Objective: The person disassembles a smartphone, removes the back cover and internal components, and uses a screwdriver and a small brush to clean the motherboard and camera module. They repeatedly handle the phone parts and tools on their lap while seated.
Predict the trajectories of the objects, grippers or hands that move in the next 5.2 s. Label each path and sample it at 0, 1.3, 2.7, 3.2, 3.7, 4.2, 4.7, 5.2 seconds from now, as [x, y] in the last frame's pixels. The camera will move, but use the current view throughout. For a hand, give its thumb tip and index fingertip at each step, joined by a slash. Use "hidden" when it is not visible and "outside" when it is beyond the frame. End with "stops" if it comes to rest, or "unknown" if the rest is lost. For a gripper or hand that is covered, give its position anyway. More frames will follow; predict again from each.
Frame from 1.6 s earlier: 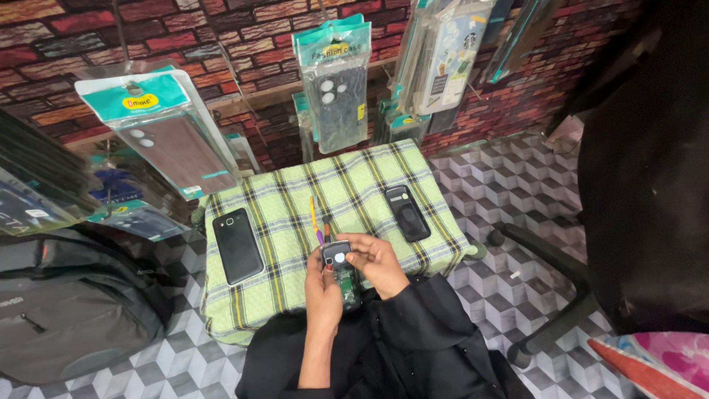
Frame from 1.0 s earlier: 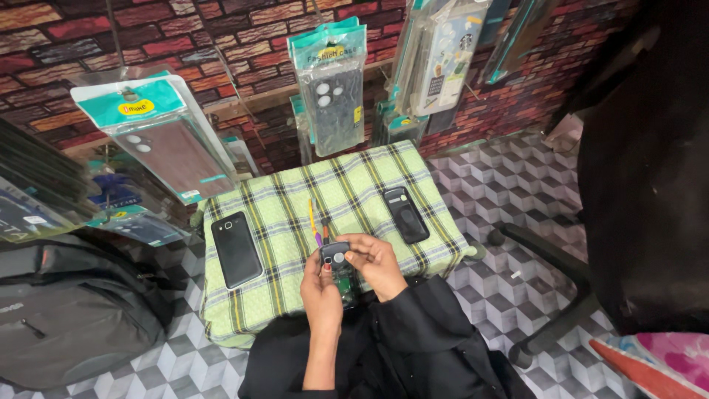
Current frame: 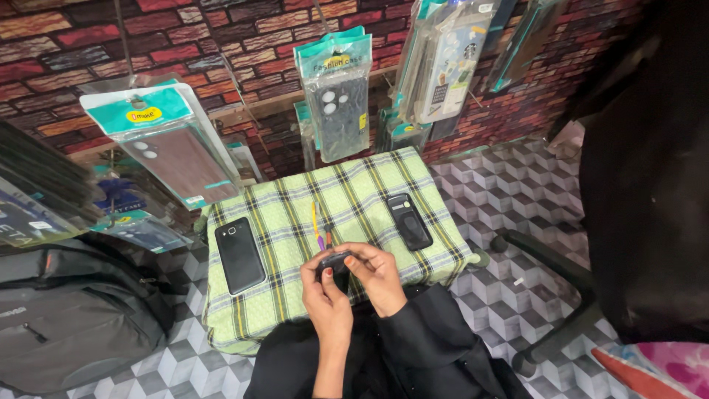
keypad phone body with exposed green circuit board: [337, 269] [338, 267] [317, 259] [313, 258] [298, 260] [287, 285] [286, 289] [318, 255]
left hand: [325, 268]/[328, 256] [337, 265]/[337, 257] [304, 258]/[306, 244] [305, 263]/[303, 255] [283, 269]/[287, 257] [258, 285]/[283, 278] [255, 283]/[289, 287] [297, 269]/[314, 270]
right hand: [346, 260]/[339, 249] [354, 253]/[346, 256] [343, 261]/[333, 259] [335, 273]/[327, 266] [327, 275]/[320, 266] [343, 275]/[336, 265] [340, 280]/[330, 248] [344, 294]/[326, 260]

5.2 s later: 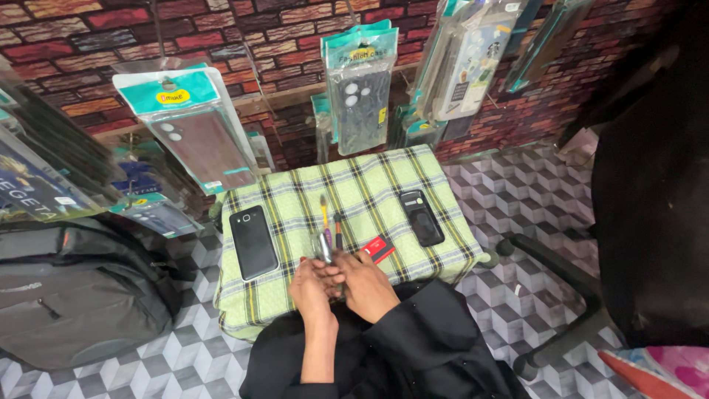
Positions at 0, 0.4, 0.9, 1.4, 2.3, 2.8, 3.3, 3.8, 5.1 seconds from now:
keypad phone body with exposed green circuit board: [326, 248] [344, 225] [349, 226] [344, 232] [343, 252] [314, 252] [316, 245] [323, 251] [327, 256]
small black and orange screwdriver: [339, 238] [339, 238] [339, 238] [361, 250] [355, 246] [351, 243] [367, 268] [372, 262] [366, 265]
left hand: [304, 261]/[321, 263] [330, 262]/[320, 248] [337, 246]/[330, 219] [321, 235]/[324, 238] [330, 240]/[322, 222] [288, 237]/[286, 222] [308, 237]/[297, 223] [291, 238]/[318, 221] [290, 243]/[331, 227]
right hand: [350, 288]/[334, 254] [346, 281]/[337, 253] [349, 282]/[346, 272] [349, 277]/[343, 260] [346, 267]/[351, 248] [362, 262]/[352, 238] [358, 253]/[369, 264] [347, 281]/[379, 272] [345, 285]/[370, 283]

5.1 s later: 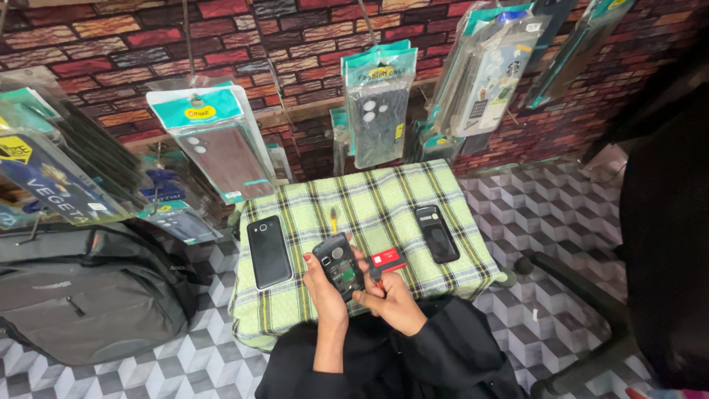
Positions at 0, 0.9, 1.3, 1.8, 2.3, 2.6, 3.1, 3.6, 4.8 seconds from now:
keypad phone body with exposed green circuit board: [340, 267] [350, 243] [358, 247] [344, 247] [341, 245] [344, 241] [357, 248] [352, 248] [342, 267]
small black and orange screwdriver: [378, 283] [387, 274] [392, 271] [390, 274] [418, 272] [401, 285] [373, 293] [372, 287] [380, 262]
left hand: [304, 253]/[345, 238] [359, 274]/[345, 232] [369, 282]/[350, 231] [348, 261]/[335, 225] [344, 260]/[326, 224] [343, 258]/[321, 226] [345, 262]/[333, 225] [347, 256]/[333, 233] [317, 253]/[325, 242]
right hand: [357, 297]/[382, 297] [368, 273]/[387, 276] [375, 272]/[393, 275] [375, 281]/[392, 274] [397, 257]/[412, 275] [371, 280]/[371, 255] [368, 292]/[373, 273] [370, 293]/[369, 282] [372, 273]/[367, 263]

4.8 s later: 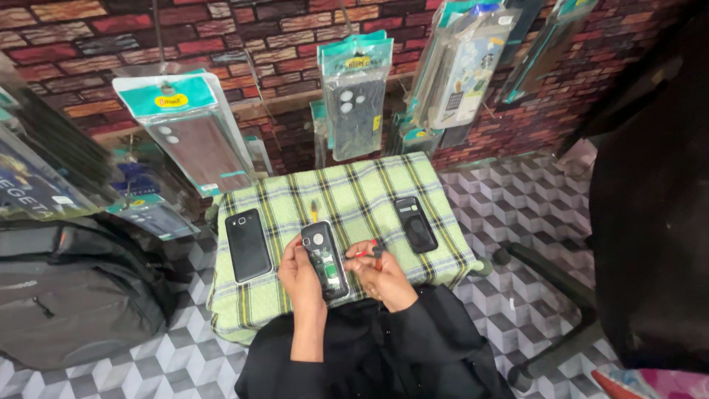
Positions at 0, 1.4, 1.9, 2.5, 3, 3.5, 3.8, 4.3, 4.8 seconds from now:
keypad phone body with exposed green circuit board: [325, 260] [276, 263] [298, 256] [310, 248] [330, 239] [332, 240] [338, 239] stops
small black and orange screwdriver: [362, 255] [387, 251] [385, 245] [357, 252] [368, 241] [362, 245] hidden hidden hidden
left hand: [299, 247]/[307, 236] [270, 257]/[272, 246] [295, 250]/[292, 242] [290, 243]/[306, 232] [335, 261]/[314, 224] [340, 263]/[319, 226] [342, 273]/[328, 227] [337, 267]/[320, 227] [337, 262]/[326, 233]
right hand: [355, 266]/[349, 256] [379, 249]/[394, 218] [373, 253]/[393, 220] [360, 270]/[337, 261] [347, 266]/[353, 256] [352, 274]/[354, 259] [351, 278]/[352, 264] [350, 282]/[347, 254] [348, 282]/[348, 268]

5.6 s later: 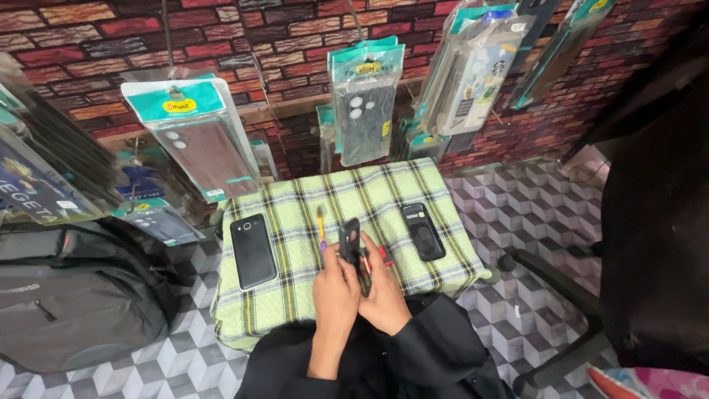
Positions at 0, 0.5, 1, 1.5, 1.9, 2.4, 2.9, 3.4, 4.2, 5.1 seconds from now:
keypad phone body with exposed green circuit board: [351, 250] [347, 252] [348, 258] [342, 260] [342, 261] [340, 265] [350, 261] [345, 268] [330, 264] [326, 265]
black inner phone frame: hidden hidden hidden hidden hidden hidden hidden [360, 255] [376, 250] hidden
small black and orange screwdriver: [366, 264] [364, 265] [365, 264] [363, 269] [362, 273] [361, 279] hidden hidden [380, 265] [359, 277]
left hand: [346, 259]/[344, 248] [343, 260]/[339, 261] [334, 257]/[337, 260] [326, 260]/[328, 255] [321, 260]/[325, 258] [326, 256]/[327, 258] [343, 263]/[340, 255] [334, 262]/[327, 246] [326, 259]/[318, 243] [308, 256]/[315, 246]
right hand: [345, 287]/[364, 233] [358, 290]/[359, 236] [356, 293]/[359, 236] [356, 292]/[353, 241] [354, 296]/[352, 243] [355, 302]/[350, 246] [355, 280]/[360, 240] [363, 264]/[366, 241] [392, 245]/[382, 235] [336, 304]/[336, 252]

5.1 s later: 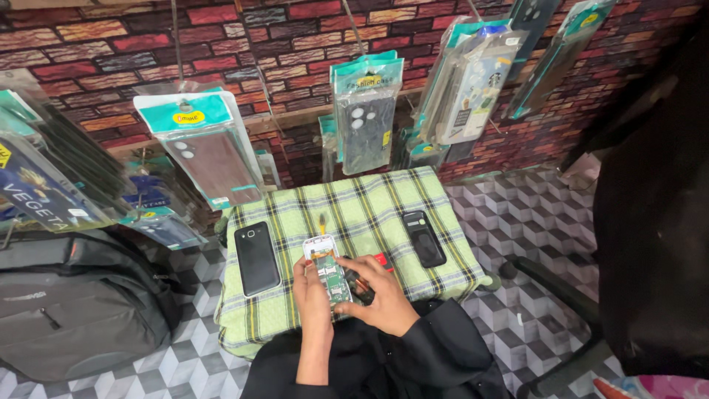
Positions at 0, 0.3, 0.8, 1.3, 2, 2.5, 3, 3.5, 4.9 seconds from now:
keypad phone body with exposed green circuit board: [328, 273] [329, 270] [338, 270] [316, 265] [317, 273] [321, 269] [318, 267] [298, 267] [270, 275]
black inner phone frame: hidden hidden hidden [361, 283] [361, 283] [356, 279] [371, 265] [353, 285] [380, 256]
small black and orange screwdriver: [361, 285] [357, 286] [364, 285] [398, 256] [382, 272] [377, 273] [388, 255] hidden [397, 245]
left hand: [310, 264]/[317, 254] [313, 264]/[319, 252] [329, 266]/[334, 254] [312, 263]/[313, 250] [309, 266]/[314, 253] [321, 263]/[317, 250] [326, 264]/[312, 247] [306, 263]/[290, 253] [270, 278]/[249, 261]
right hand: [338, 312]/[338, 260] [340, 312]/[335, 267] [346, 313]/[345, 274] [379, 269]/[385, 237] [377, 283]/[374, 245] [364, 286]/[377, 270] [376, 261]/[384, 256] [348, 318]/[354, 270] [377, 266]/[398, 245]

